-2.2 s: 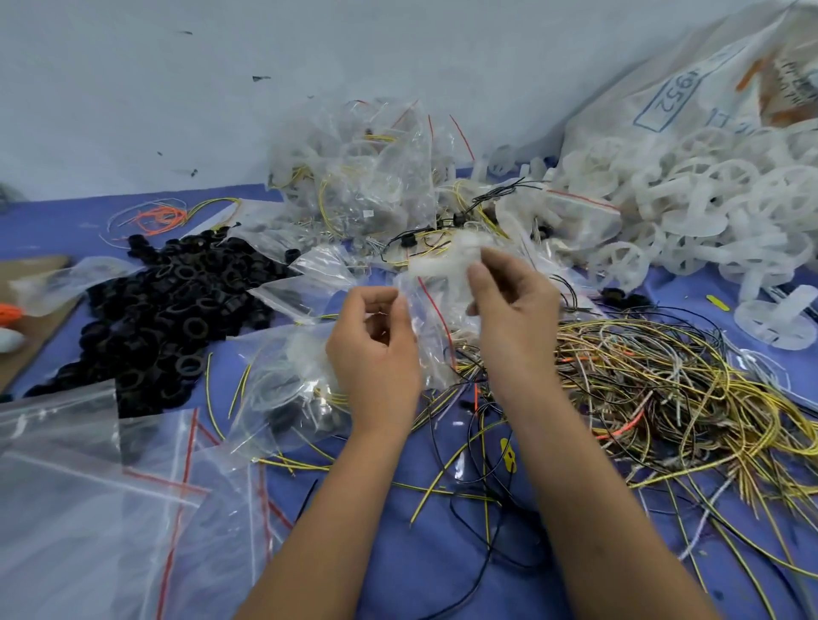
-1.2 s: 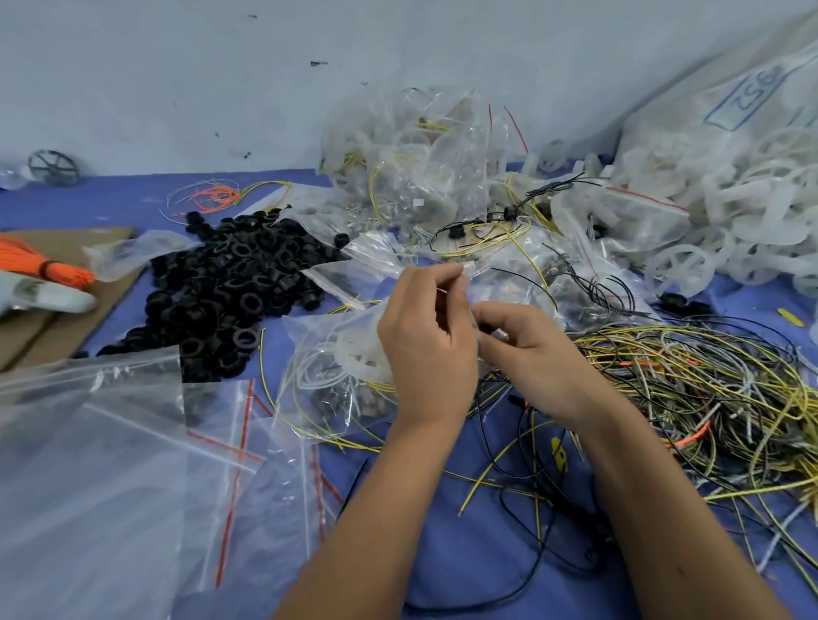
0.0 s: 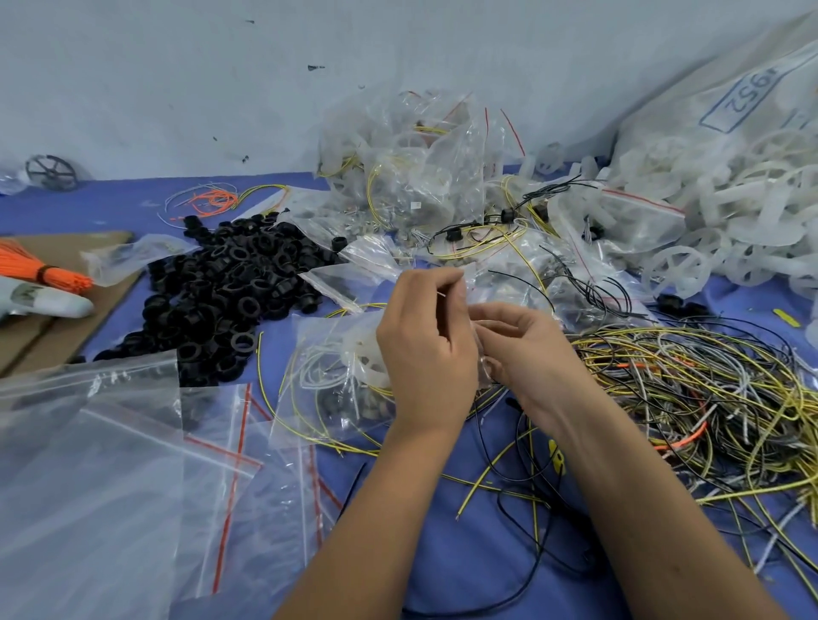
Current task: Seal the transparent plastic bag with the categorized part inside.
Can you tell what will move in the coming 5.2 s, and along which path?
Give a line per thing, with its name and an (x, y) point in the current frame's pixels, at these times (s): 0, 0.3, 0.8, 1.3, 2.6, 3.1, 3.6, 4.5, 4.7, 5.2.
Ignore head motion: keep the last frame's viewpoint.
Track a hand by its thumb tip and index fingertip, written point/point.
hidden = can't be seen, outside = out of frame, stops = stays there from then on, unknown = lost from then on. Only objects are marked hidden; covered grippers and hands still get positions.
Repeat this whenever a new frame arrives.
clear zip bag with yellow and white wires: (364, 371) (370, 358) (372, 333) (419, 321) (454, 420) (447, 417) (454, 436) (458, 436) (459, 440) (458, 444)
white plastic spool: (371, 355) (366, 352) (366, 337) (409, 321) (454, 411) (440, 414) (441, 432) stops
left hand: (447, 283)/(450, 282) (468, 284)/(472, 283) (445, 243)/(453, 243) (450, 194)/(454, 217) (436, 311)/(452, 359) (383, 299)/(405, 314) (370, 314)/(372, 319) (474, 302)/(470, 303) (465, 310)/(459, 314) (469, 318)/(467, 318)
right hand: (464, 330)/(459, 317) (466, 357)/(455, 350) (453, 328)/(441, 331) (504, 290)/(484, 294) (463, 302)/(449, 321) (494, 281)/(479, 287) (500, 291)/(496, 301) (485, 299)/(486, 296) (480, 304)/(478, 304) (479, 310)/(475, 317)

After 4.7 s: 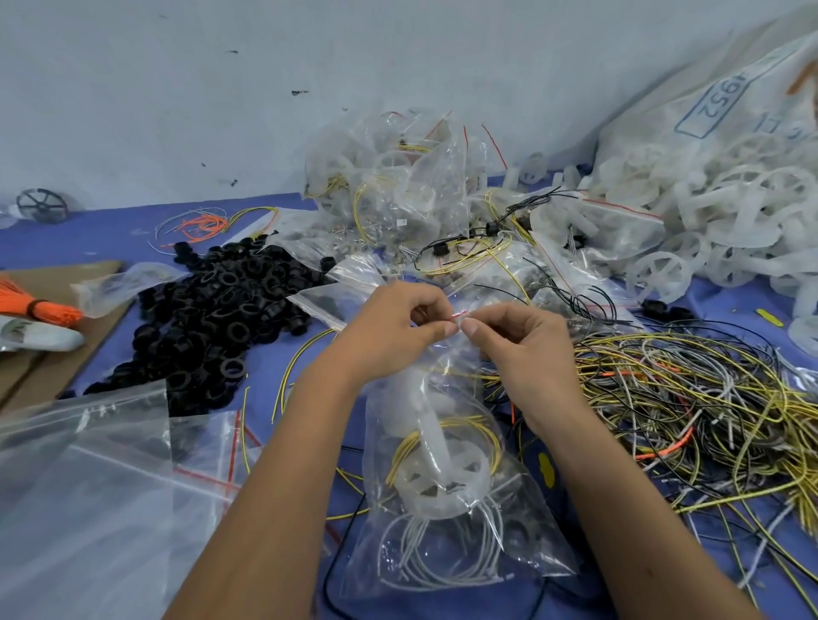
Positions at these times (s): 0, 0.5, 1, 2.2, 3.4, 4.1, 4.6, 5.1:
clear zip bag with yellow and white wires: (450, 458) (448, 462) (444, 459) (446, 455) (446, 453) (444, 451) (445, 447) (404, 437)
white plastic spool: (433, 447) (435, 449) (435, 446) (434, 440) (436, 438) (437, 436) (439, 433) (405, 406)
left hand: (451, 327)/(445, 331) (455, 334)/(452, 335) (443, 340)/(440, 341) (433, 339)/(426, 337) (415, 342)/(410, 340) (392, 336)/(386, 334) (379, 323)/(375, 325) (383, 298)/(384, 305)
right hand: (464, 321)/(462, 321) (464, 326)/(460, 334) (465, 324)/(462, 333) (465, 322)/(464, 331) (465, 324)/(468, 328) (472, 318)/(474, 326) (482, 313)/(483, 316) (389, 470)/(383, 344)

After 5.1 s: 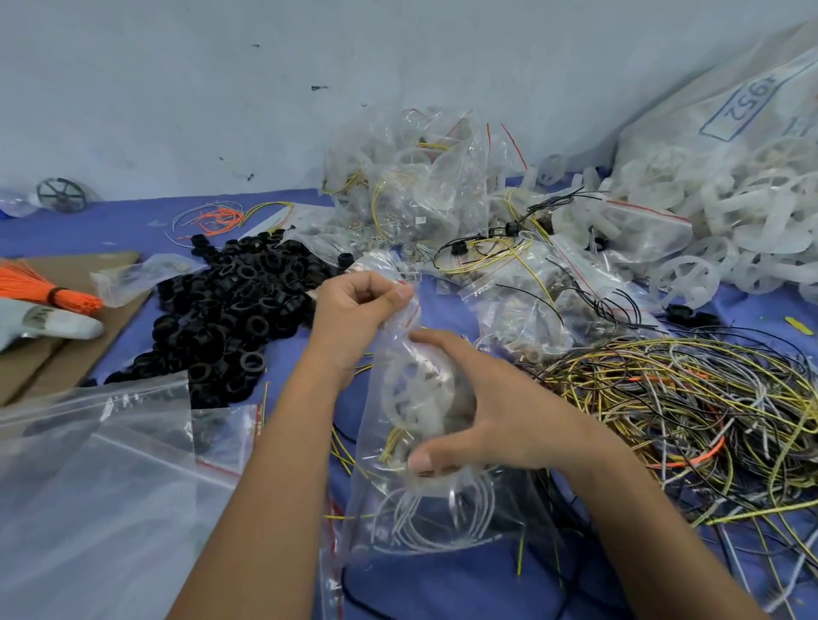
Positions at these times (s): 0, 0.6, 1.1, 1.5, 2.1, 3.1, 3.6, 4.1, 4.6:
clear zip bag with yellow and white wires: (428, 435) (457, 286) (428, 157) (422, 174) stops
white plastic spool: (428, 403) (451, 270) hidden hidden hidden hidden hidden hidden hidden
clear zip bag with red seal: hidden hidden hidden (279, 593) (364, 382) (410, 388) (354, 413) stops
left hand: (405, 294)/(406, 301) (410, 233)/(427, 281) (392, 139)/(396, 157) (354, 216)/(368, 244) (405, 313)/(394, 335) (324, 273)/(310, 264) (435, 326)/(435, 348) (421, 321)/(425, 345) (423, 335)/(429, 358)
right hand: (414, 467)/(408, 339) (470, 251)/(480, 247) (447, 161)/(455, 162) (292, 448)/(328, 441) (454, 302)/(453, 299) (473, 347)/(483, 337) (456, 340)/(472, 359) (453, 345)/(469, 352) (445, 343)/(449, 356)

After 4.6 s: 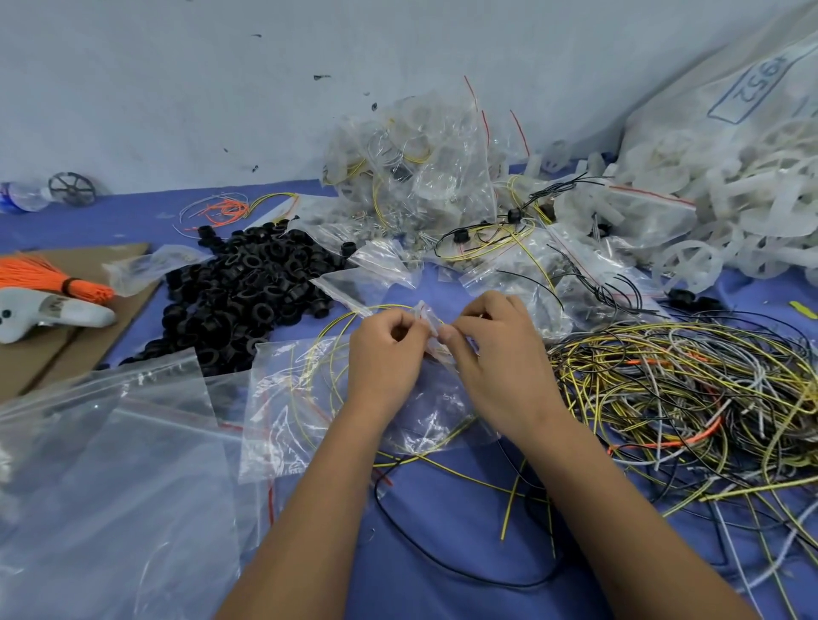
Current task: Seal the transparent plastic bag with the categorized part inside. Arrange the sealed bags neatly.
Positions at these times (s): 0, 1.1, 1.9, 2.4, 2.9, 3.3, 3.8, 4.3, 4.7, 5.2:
clear zip bag with red seal: (358, 396) (371, 386) (355, 385) (334, 400) (335, 394) (348, 397) (361, 370) (356, 357) (367, 336) (365, 346)
black rubber ring: hidden hidden hidden hidden (479, 307) (471, 314) hidden hidden hidden (347, 383)
left hand: (424, 321)/(429, 343) (425, 336)/(415, 342) (373, 305)/(377, 335) (277, 314)/(286, 336) (432, 293)/(396, 323) (424, 337)/(414, 342) (428, 295)/(424, 314) (449, 295)/(445, 312) (459, 294)/(454, 314) (450, 293)/(448, 312)
right hand: (444, 329)/(449, 341) (442, 334)/(438, 333) (449, 302)/(447, 308) (338, 318)/(318, 315) (473, 313)/(474, 300) (476, 312)/(475, 313) (457, 333)/(454, 348) (444, 334)/(411, 345) (440, 320)/(399, 334) (446, 294)/(381, 328)

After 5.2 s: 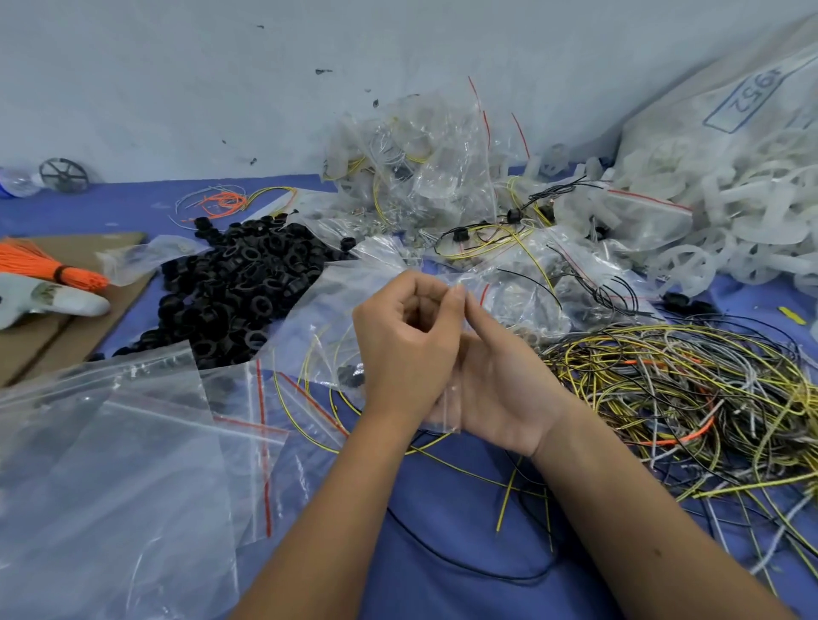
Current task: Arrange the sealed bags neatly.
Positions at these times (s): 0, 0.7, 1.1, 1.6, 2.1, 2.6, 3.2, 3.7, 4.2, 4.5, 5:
clear zip bag with red seal: (371, 339) (381, 382) (375, 386) (375, 390) (376, 390) (367, 385) (363, 342) (380, 323) (369, 313) stops
black rubber ring: (350, 376) (351, 381) (351, 383) (353, 381) (354, 382) (352, 381) (357, 342) (361, 352) hidden hidden hidden
small packet of metal parts: hidden (520, 304) (520, 304) (537, 270) (525, 293) (514, 281) (475, 319) (479, 303) (485, 295) (519, 286) (465, 336)
left hand: (454, 288)/(452, 307) (399, 291)/(417, 317) (441, 312)/(436, 335) (499, 342)/(482, 347) (489, 336)/(470, 357) (446, 339)/(439, 321) (457, 310)/(456, 319) (482, 319)/(478, 330) (409, 292)/(414, 307) (406, 299)/(412, 313) (438, 286)/(442, 300)
right hand: (451, 290)/(385, 322) (463, 289)/(425, 327) (500, 337)/(499, 297) (542, 280)/(546, 277) (535, 293)/(521, 267) (511, 293)/(510, 276) (465, 328)/(452, 332) (483, 311)/(461, 312) (475, 317)/(472, 297) (519, 279)/(507, 282) (463, 311)/(443, 306)

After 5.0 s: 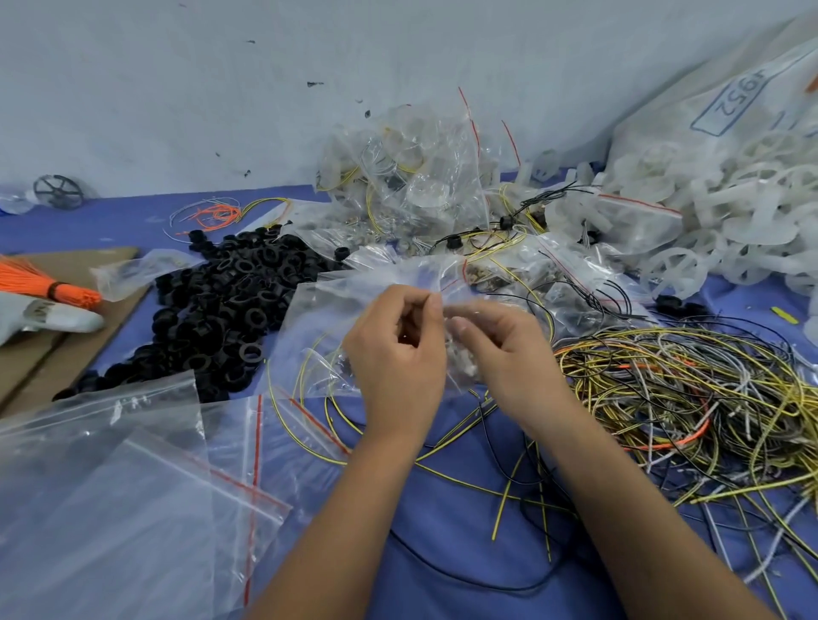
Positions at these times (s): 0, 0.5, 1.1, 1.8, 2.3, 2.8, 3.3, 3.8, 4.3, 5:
clear zip bag with red seal: (364, 330) (404, 349) (409, 366) (396, 367) (372, 363) (369, 365) (372, 368) (368, 361) (376, 363) (383, 365)
black rubber ring: hidden (387, 376) (327, 393) (322, 398) hidden hidden hidden hidden hidden hidden
small packet of metal parts: (458, 345) (411, 350) (352, 357) (346, 359) (313, 367) (310, 368) (317, 367) (312, 372) (317, 370) (322, 372)
coil of white wire: hidden hidden hidden hidden (493, 342) (491, 339) (532, 296) (510, 291) (475, 340) hidden
left hand: (430, 296)/(434, 309) (497, 333)/(497, 344) (501, 330)/(498, 340) (448, 323)/(452, 337) (385, 330)/(394, 337) (406, 328)/(404, 333) (427, 336)/(422, 332) (403, 316)/(399, 317) (459, 325)/(454, 332) (487, 324)/(481, 328)
right hand: (456, 320)/(436, 315) (442, 366)/(437, 371) (461, 323)/(440, 334) (452, 330)/(427, 345) (505, 336)/(507, 319) (500, 323)/(506, 326) (548, 278)/(551, 273) (520, 289)/(517, 288) (470, 329)/(472, 330) (440, 352)/(439, 357)

